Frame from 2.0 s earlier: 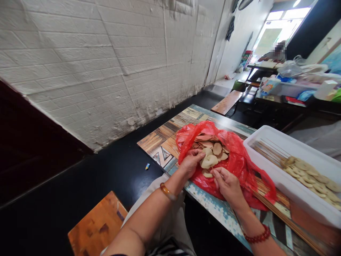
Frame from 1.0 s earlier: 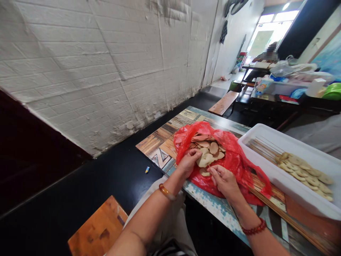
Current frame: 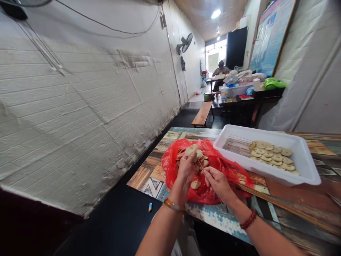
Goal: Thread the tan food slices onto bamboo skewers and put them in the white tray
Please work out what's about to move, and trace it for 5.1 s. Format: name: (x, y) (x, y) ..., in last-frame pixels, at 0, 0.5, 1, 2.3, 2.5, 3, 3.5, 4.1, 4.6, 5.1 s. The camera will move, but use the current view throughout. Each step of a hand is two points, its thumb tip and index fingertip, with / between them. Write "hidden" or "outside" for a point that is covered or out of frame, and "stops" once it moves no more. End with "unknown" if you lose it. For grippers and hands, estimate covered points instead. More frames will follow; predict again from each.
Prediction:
bamboo skewer with tan slices: (200, 165) (201, 165) (200, 166) (199, 169) (198, 170) (198, 169) (200, 170) (200, 172) (199, 176) (209, 163)
tan food slice: (192, 151) (193, 152) (191, 154) (190, 158) (190, 158) (191, 159) (193, 162) (196, 164) (196, 168) (205, 157)
left hand: (197, 152)/(197, 152) (198, 155)/(198, 154) (194, 155)/(195, 154) (194, 159)/(196, 157) (194, 157)/(195, 155) (194, 156)/(196, 155) (196, 159)/(199, 159) (194, 161)/(198, 161) (194, 161)/(198, 165) (178, 166)/(180, 166)
right hand: (204, 171)/(202, 175) (203, 172)/(202, 176) (203, 173)/(202, 177) (201, 175)/(201, 180) (200, 176)/(201, 180) (200, 176)/(202, 181) (201, 176)/(204, 183) (201, 176)/(202, 181) (198, 179)/(201, 185) (210, 167)/(211, 172)

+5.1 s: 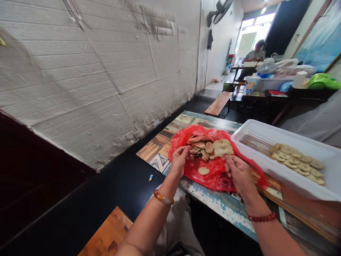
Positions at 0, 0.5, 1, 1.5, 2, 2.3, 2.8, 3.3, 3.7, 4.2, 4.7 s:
bamboo skewer with tan slices: (224, 152) (220, 153) (220, 152) (219, 154) (220, 153) (213, 156) (211, 158) stops
tan food slice: (221, 145) (216, 146) (217, 145) (217, 146) (216, 146) (208, 150) stops
tan food slice: hidden hidden (196, 138) (204, 145) (206, 140) (204, 137) (200, 138) (198, 137) (198, 137) (199, 138) (200, 139)
left hand: (189, 147)/(190, 148) (198, 147)/(201, 145) (197, 137)/(196, 139) (204, 147)/(201, 143) (206, 140)/(203, 141) (204, 139)/(200, 137) (199, 138)/(198, 138) (197, 137)/(196, 138) (198, 138)/(196, 138) (199, 139)/(197, 138) (201, 140)/(200, 139)
right hand: (225, 156)/(223, 161) (222, 157)/(221, 162) (223, 157)/(221, 162) (221, 159)/(218, 163) (222, 158)/(219, 164) (216, 160)/(215, 168) (213, 162)/(212, 169) stops

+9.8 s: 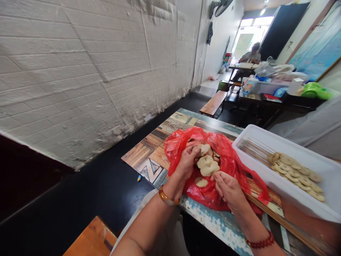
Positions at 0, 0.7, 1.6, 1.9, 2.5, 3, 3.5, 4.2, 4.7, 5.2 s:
bamboo skewer with tan slices: (210, 169) (210, 168) (210, 168) (211, 167) (211, 166) (209, 164) (216, 160) stops
tan food slice: (206, 162) (207, 161) (208, 161) (207, 161) (208, 159) (206, 157) (213, 153) (215, 154) (217, 154) (214, 154)
tan food slice: (204, 149) (202, 150) (206, 152) (206, 151) (205, 150) (203, 148) (209, 144) (211, 145) stops
small round tan food slice: (201, 183) (201, 183) (201, 183) (201, 183) (201, 183) (201, 183) (201, 183) (202, 183) (197, 165) (203, 147)
left hand: (201, 148)/(203, 147) (201, 149)/(203, 151) (205, 153)/(204, 156) (201, 148)/(204, 151) (203, 150)/(206, 151) (203, 150)/(204, 149) (199, 154)/(197, 153) (199, 182)/(200, 182) (197, 165)/(193, 161) (201, 153)/(197, 149)
right hand: (214, 174)/(212, 182) (215, 177)/(212, 178) (215, 177)/(212, 179) (215, 175)/(213, 181) (214, 175)/(212, 179) (215, 175)/(212, 179) (222, 172)/(216, 173) (225, 173)/(218, 174) (226, 173)/(220, 175) (224, 176)/(220, 177)

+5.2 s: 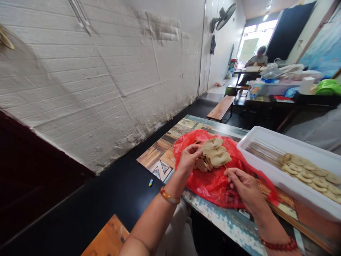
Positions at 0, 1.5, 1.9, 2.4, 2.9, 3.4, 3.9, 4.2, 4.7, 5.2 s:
bamboo skewer with tan slices: (222, 159) (215, 164) stops
tan food slice: (217, 153) (211, 158) stops
tan food slice: (216, 143) (209, 150) stops
small round tan food slice: (207, 146) (200, 143) stops
left hand: (204, 151)/(202, 148) (201, 143)/(198, 139) (201, 144)/(198, 140) (201, 145)/(199, 139) (202, 145)/(200, 140) (202, 145)/(200, 140) (201, 143)/(199, 139) stops
right hand: (227, 172)/(224, 174) (222, 175)/(220, 179) stops

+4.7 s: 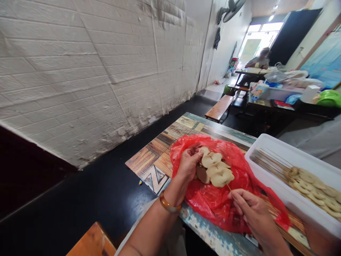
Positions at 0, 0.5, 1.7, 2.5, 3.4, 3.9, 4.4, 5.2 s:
bamboo skewer with tan slices: (223, 178) (222, 177) (249, 170) (250, 173) (223, 176) stops
tan food slice: (217, 170) (216, 169) (243, 161) (244, 164) (218, 168) stops
tan food slice: (213, 159) (212, 160) (239, 151) (241, 153) (215, 158) stops
small round tan food slice: (204, 151) (205, 150) (213, 191) stops
tan food slice: hidden hidden hidden (212, 161) (212, 148) (209, 147) stops
left hand: (205, 153)/(201, 144) (206, 153)/(203, 146) (201, 167)/(203, 166) (212, 162)/(204, 159) (211, 148)/(207, 145) (208, 148)/(205, 146) (210, 149)/(207, 147) (212, 151)/(209, 149)
right hand: (232, 195)/(227, 199) (230, 194)/(225, 197) (257, 189)/(250, 191) (258, 193)/(251, 194) (232, 192)/(227, 196) stops

